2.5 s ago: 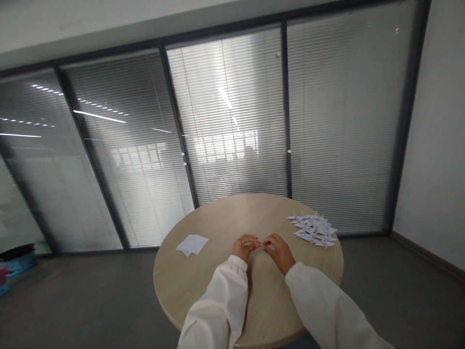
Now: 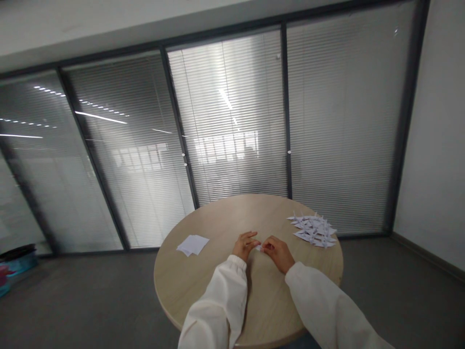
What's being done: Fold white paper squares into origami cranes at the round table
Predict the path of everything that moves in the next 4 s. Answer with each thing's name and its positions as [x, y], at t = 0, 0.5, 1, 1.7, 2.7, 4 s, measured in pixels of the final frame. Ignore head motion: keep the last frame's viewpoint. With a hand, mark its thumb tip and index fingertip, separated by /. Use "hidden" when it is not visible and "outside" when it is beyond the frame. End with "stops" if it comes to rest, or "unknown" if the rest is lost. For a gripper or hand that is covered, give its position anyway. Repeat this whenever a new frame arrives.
left hand: [258, 242]/[260, 243] [247, 232]/[251, 233] [262, 246]/[259, 243] stops

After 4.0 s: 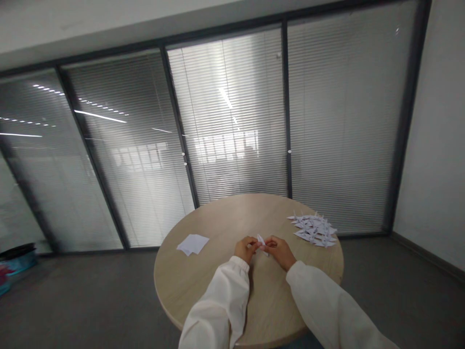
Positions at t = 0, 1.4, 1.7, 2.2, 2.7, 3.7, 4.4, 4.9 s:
partly folded white paper crane: [262, 243] [262, 249] [263, 251] [262, 251] [261, 251] [258, 245] [257, 253] [258, 255]
right hand: [262, 247]/[264, 246] [261, 250]/[261, 254] [261, 250]/[261, 253] [261, 251]/[261, 257] [259, 252]/[262, 260] [261, 251]/[261, 258] [261, 254]/[258, 251] [260, 257]/[258, 254]

